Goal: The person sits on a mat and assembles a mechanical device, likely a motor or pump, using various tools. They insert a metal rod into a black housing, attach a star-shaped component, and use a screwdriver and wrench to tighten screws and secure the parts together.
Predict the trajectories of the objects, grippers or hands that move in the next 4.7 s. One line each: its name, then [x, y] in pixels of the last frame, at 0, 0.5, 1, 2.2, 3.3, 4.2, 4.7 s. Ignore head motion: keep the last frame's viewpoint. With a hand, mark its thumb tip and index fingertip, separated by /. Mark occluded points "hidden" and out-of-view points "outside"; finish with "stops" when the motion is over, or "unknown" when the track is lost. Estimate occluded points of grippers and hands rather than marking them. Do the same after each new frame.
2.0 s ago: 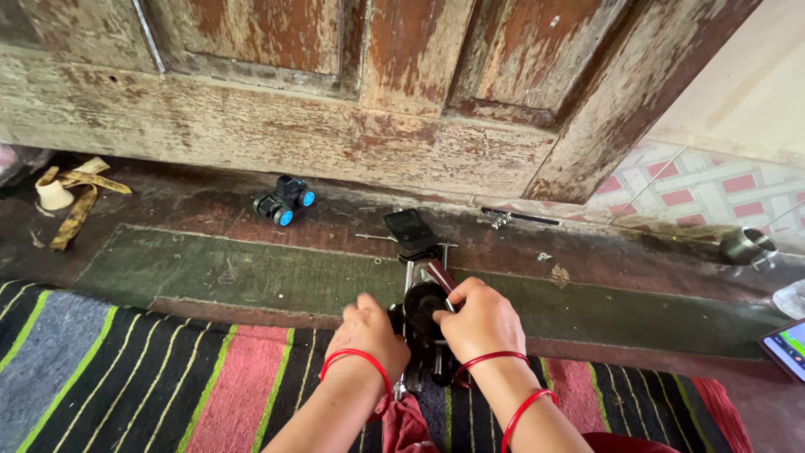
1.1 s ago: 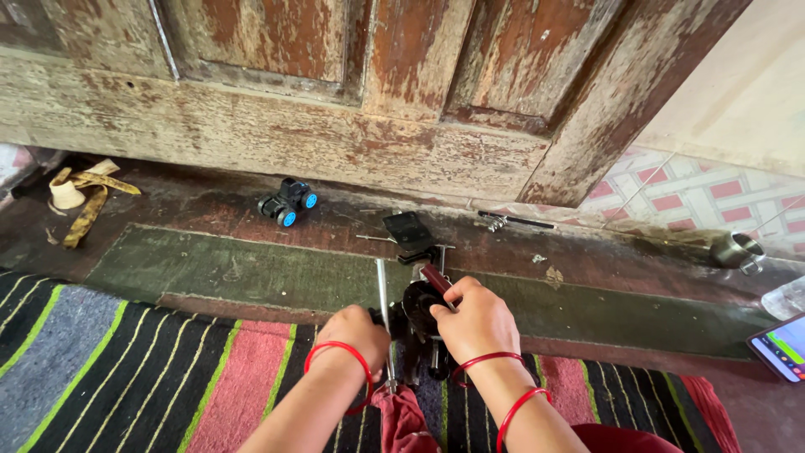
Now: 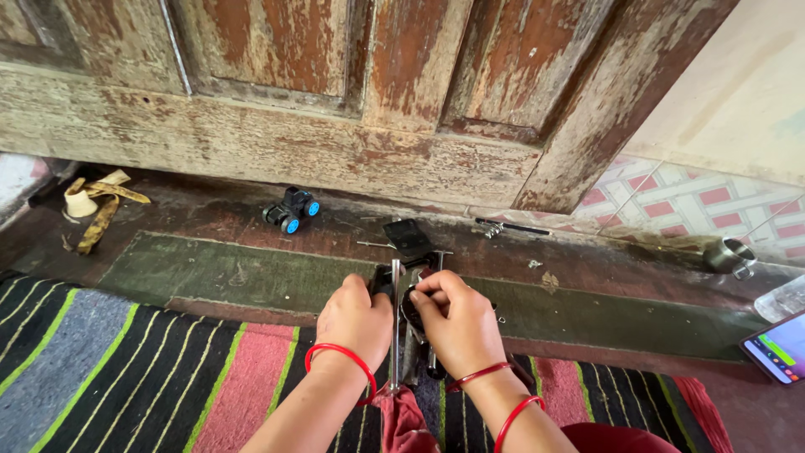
black metal housing: [381, 281] [389, 274] [396, 290] [406, 293] [374, 301] [383, 314] [390, 321]
short steel rod with nut: [395, 322] [398, 327] [394, 363] hidden [410, 322] [413, 325] [420, 297]
left hand: [377, 294]/[363, 294] [384, 293]/[373, 287] [409, 305]/[389, 274] [424, 312]/[405, 290] [389, 316]/[382, 294] [408, 312]/[389, 306] [417, 319]/[392, 312]
right hand: [416, 297]/[422, 293] [403, 280]/[406, 277] [410, 267]/[405, 276] [419, 269]/[407, 277] [422, 268]/[414, 275] stops

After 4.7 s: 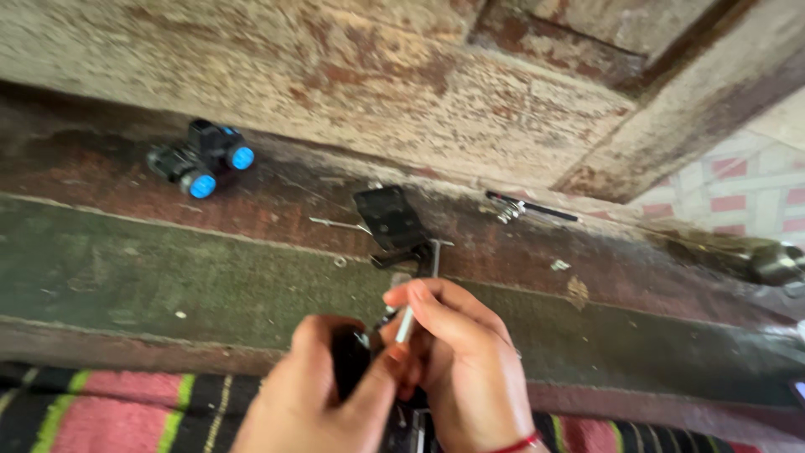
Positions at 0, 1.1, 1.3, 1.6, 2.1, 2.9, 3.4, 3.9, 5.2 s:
black metal housing: [351, 356] [360, 380] [356, 379] [351, 367] [306, 298] [312, 285] [285, 344] [274, 362] [197, 382]
short steel rod with nut: [405, 327] [393, 357] [389, 359] [385, 341] [344, 277] [361, 309] [401, 316] [359, 347] [227, 363]
left hand: [396, 359]/[354, 337] [410, 397]/[369, 356] [407, 395]/[362, 363] [395, 383]/[358, 355] [354, 309]/[315, 278] [330, 308]/[321, 279] [274, 358]/[268, 323] [272, 387]/[241, 367] [222, 388]/[181, 341]
right hand: [425, 289]/[396, 296] [431, 284]/[402, 298] [427, 282]/[399, 296] [421, 288]/[386, 283] [377, 318]/[351, 286] [353, 345]/[341, 292] [408, 322]/[384, 288] [381, 356]/[349, 304] [259, 416]/[258, 344]

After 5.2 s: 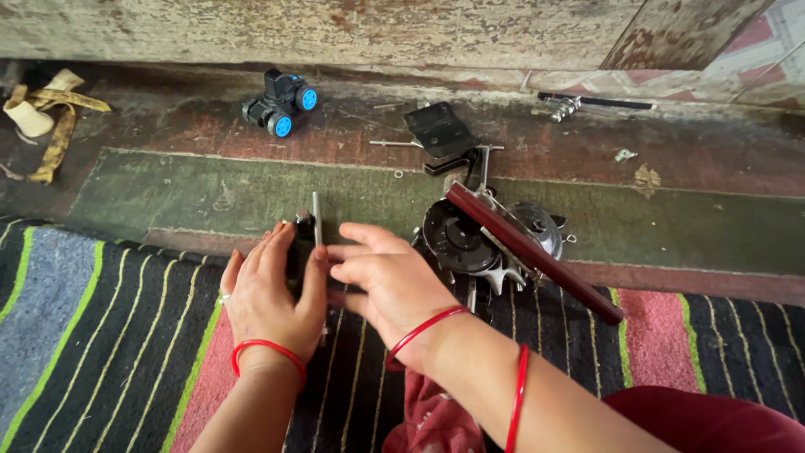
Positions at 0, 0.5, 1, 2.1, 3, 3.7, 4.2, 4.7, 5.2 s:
black metal housing: [301, 249] [298, 254] [299, 252] [294, 234] hidden hidden hidden hidden hidden
short steel rod with nut: [318, 239] [295, 195] stops
round black metal disc: [458, 235] [458, 235] hidden [328, 269] [308, 235] [246, 226] stops
maroon tube: [533, 254] [533, 254] [533, 254] [533, 254] [533, 254] hidden hidden [414, 137] [306, 168]
left hand: [317, 252]/[287, 226] [326, 261]/[285, 232] [323, 259]/[285, 230] [316, 257]/[287, 252] [298, 246]/[270, 222] [287, 245]/[260, 216] [298, 241]/[260, 215] [301, 240]/[265, 213] [285, 246]/[262, 218]
right hand: [340, 262]/[337, 227] [376, 224]/[369, 201] [459, 216]/[456, 189] [356, 264]/[348, 234] [336, 288]/[305, 237] [447, 238]/[464, 190] [467, 225]/[461, 206] [426, 173]/[400, 100] [290, 222]/[319, 130]

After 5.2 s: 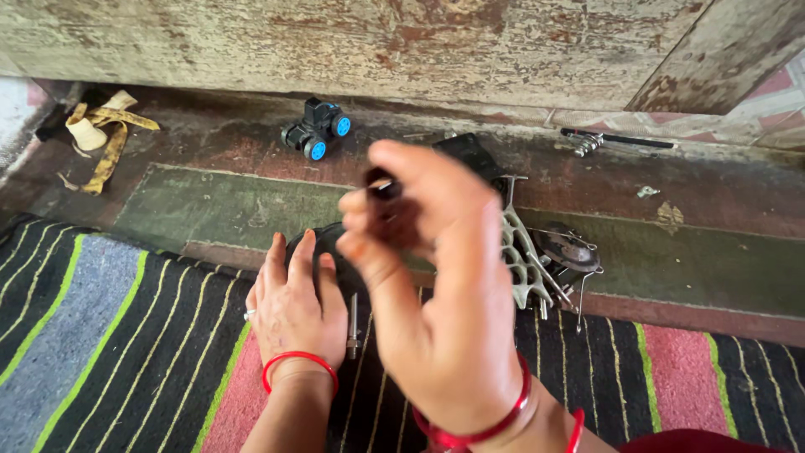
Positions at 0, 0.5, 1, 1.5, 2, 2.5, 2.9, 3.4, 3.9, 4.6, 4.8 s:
maroon tube: [384, 191] [398, 237] [372, 274] [371, 257] stops
spiked silver piece with holes: [522, 262] [522, 262] [522, 262] [522, 262] [494, 246] [481, 196] [360, 273] [360, 283] stops
long steel rod: hidden hidden hidden hidden hidden hidden [503, 247] [503, 247] [504, 246] [427, 243] [399, 257]
left hand: [327, 260]/[305, 233] [357, 262]/[309, 231] [389, 282]/[301, 215] [380, 276]/[303, 215] [378, 276]/[300, 216] [376, 273]/[298, 214] [334, 257]/[297, 217] [368, 277]/[292, 227] [367, 272]/[295, 232] [366, 271]/[294, 231] [360, 269]/[292, 232]
right hand: [363, 238]/[398, 159] [400, 263]/[428, 186] [408, 289]/[381, 232] [500, 259]/[522, 222] [486, 253]/[517, 260] [492, 213]/[505, 216] [384, 273]/[387, 273] [404, 262]/[397, 254] [496, 270]/[521, 275] [451, 250]/[450, 267] [433, 268]/[431, 272]

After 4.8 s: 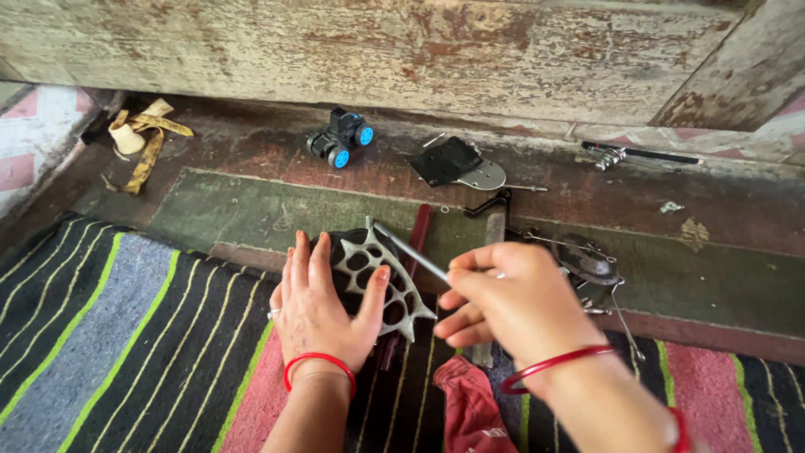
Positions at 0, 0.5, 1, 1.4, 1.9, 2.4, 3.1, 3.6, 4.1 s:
spiked silver piece with holes: [384, 284] [382, 300] [369, 316] stops
long steel rod: [421, 260] [342, 316] [292, 301] [326, 366] [352, 299] [359, 239] [357, 226] [290, 257] [290, 257]
flat grey metal bar: [494, 230] [494, 230] [494, 230] [494, 230] [494, 230] [494, 230] [494, 272] [406, 239] [373, 246]
small steel lever: [486, 280] [486, 280] [488, 273] [492, 274] [456, 303] hidden hidden hidden hidden
black connecting bar: [525, 324] [525, 324] [525, 324] [525, 324] [525, 324] [525, 324] [525, 324] [525, 324] [530, 268]
left hand: [382, 272]/[318, 234] [372, 278]/[316, 225] [389, 360]/[345, 285] [337, 348]/[310, 274] [352, 296]/[360, 215] [395, 301]/[368, 256] [408, 286]/[378, 223] [426, 263]/[388, 250] [386, 278]/[356, 263]
right hand: [453, 272]/[451, 276] [363, 379]/[370, 339] [499, 293]/[523, 287] [489, 301]/[520, 296] [448, 315]/[466, 304] [437, 312]/[436, 297] [479, 311]/[503, 324] [386, 341]/[389, 331] [497, 318]/[538, 305]

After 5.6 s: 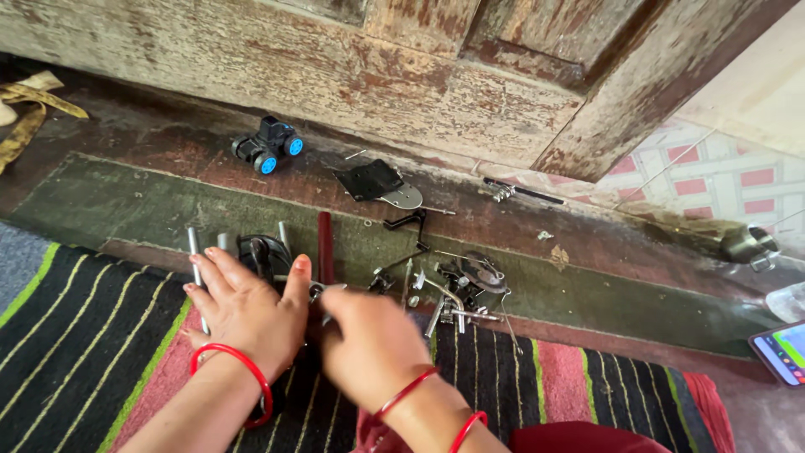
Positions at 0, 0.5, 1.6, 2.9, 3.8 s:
left hand: [306, 261]/[205, 250] [305, 255]/[212, 247] [304, 263]/[212, 250] [327, 321]/[233, 245] [324, 316]/[234, 240]
right hand: [328, 329]/[324, 316] [390, 310]/[397, 290] [324, 293]/[320, 269] [362, 314]/[353, 301] [356, 305]/[357, 290]

